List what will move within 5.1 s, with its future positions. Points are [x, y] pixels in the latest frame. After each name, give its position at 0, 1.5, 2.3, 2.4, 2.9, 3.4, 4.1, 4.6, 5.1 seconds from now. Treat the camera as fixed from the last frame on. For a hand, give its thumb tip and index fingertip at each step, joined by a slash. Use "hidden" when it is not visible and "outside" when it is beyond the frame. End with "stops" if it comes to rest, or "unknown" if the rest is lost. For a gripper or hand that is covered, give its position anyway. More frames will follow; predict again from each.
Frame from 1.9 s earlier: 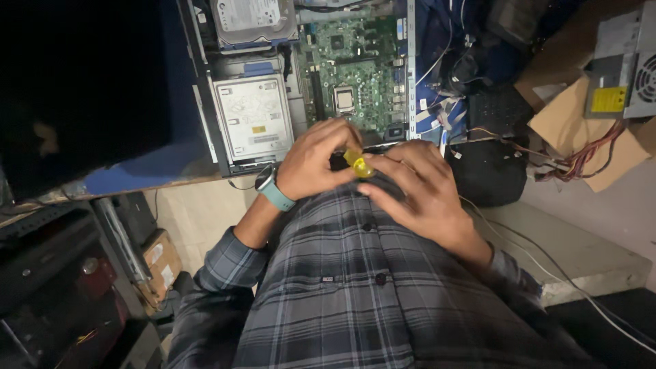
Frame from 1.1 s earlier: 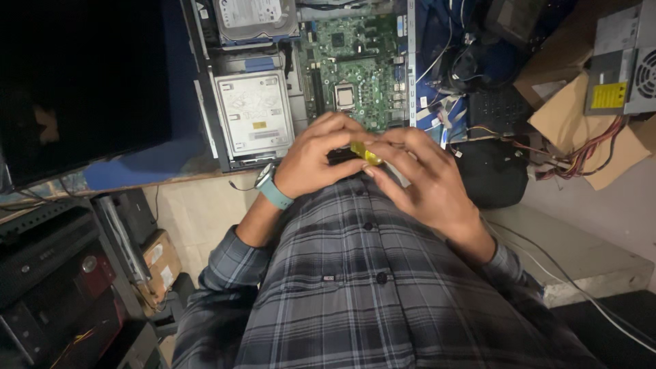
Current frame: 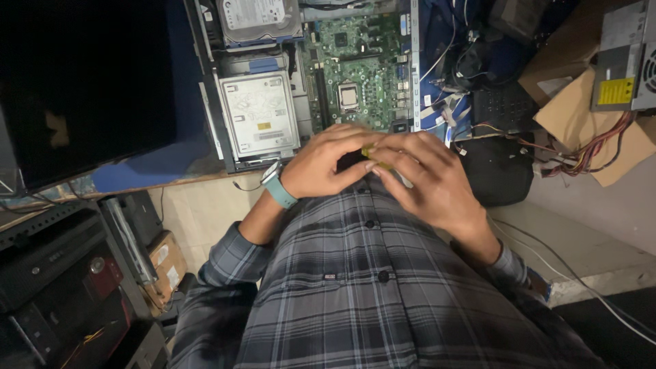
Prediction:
left hand: [371, 167]/[381, 138] [369, 165]/[382, 145] [369, 169]/[378, 151] [367, 167]/[370, 147] [369, 169]/[364, 152] [365, 172]/[370, 153] [366, 166]/[372, 149] [363, 163]/[376, 144] [354, 164]/[375, 147]
right hand: [377, 173]/[378, 153] [373, 174]/[375, 153] [374, 177]/[373, 156] [372, 178]/[371, 160] [370, 182]/[366, 160] [370, 180]/[364, 160] [369, 179]/[368, 163] [371, 179]/[367, 162] [368, 179]/[363, 160]

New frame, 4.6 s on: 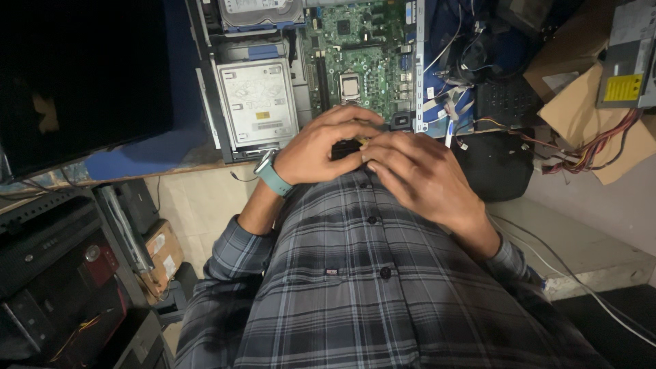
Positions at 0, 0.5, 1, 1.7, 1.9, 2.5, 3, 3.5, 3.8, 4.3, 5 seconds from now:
long yellow screwdriver: [364, 144] [363, 144] [362, 147] [363, 149] [364, 149] [376, 159] [375, 157] [372, 154] [375, 155] [377, 151] [375, 157]

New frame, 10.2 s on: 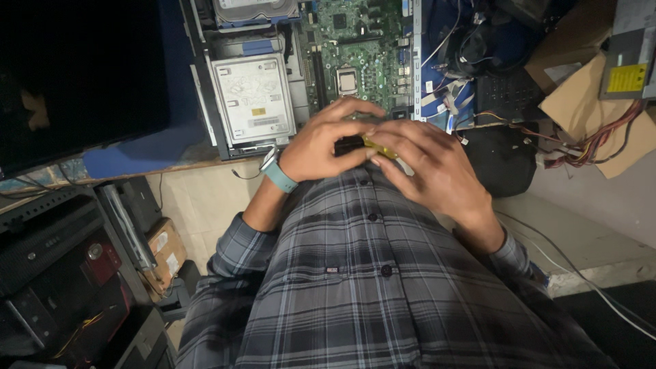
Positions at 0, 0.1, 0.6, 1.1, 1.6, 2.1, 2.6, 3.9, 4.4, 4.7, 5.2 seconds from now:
long yellow screwdriver: [377, 148] [377, 148] [376, 149] [378, 150] [374, 148] [375, 135] [410, 118] [443, 86] [486, 84] [581, 92] [402, 96]
small metal screw: hidden hidden hidden hidden hidden hidden hidden [316, 84] [311, 74] [346, 79] hidden
left hand: [369, 155]/[376, 136] [371, 153]/[375, 134] [370, 152]/[371, 130] [367, 149]/[373, 131] [364, 156]/[367, 130] [328, 110]/[333, 99] [312, 104]/[318, 87] [310, 91]/[315, 79] [304, 79]/[306, 68] [340, 80]/[346, 74] [364, 103]/[371, 101]
right hand: [375, 162]/[375, 137] [374, 163]/[374, 137] [372, 163]/[374, 139] [375, 162]/[375, 137] [370, 164]/[371, 135] [377, 151]/[384, 129] [430, 123]/[445, 101] [571, 75]/[556, 74] [611, 50]/[582, 47] outside [379, 97]/[380, 89]

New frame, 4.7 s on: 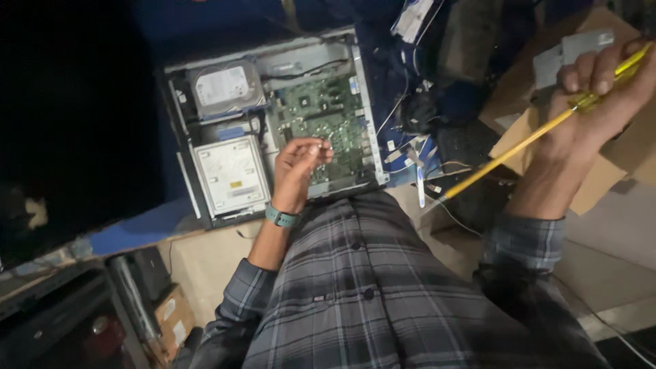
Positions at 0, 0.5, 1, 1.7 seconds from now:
long yellow screwdriver: [533, 137] [370, 156] [409, 148] [411, 118]
left hand: [313, 148]/[319, 142] [342, 164]/[348, 161] [355, 159]/[368, 150] [280, 157]/[275, 151]
right hand: [654, 51]/[620, 61] [349, 159]/[350, 152] [380, 126]/[380, 122] [380, 74]/[386, 80]

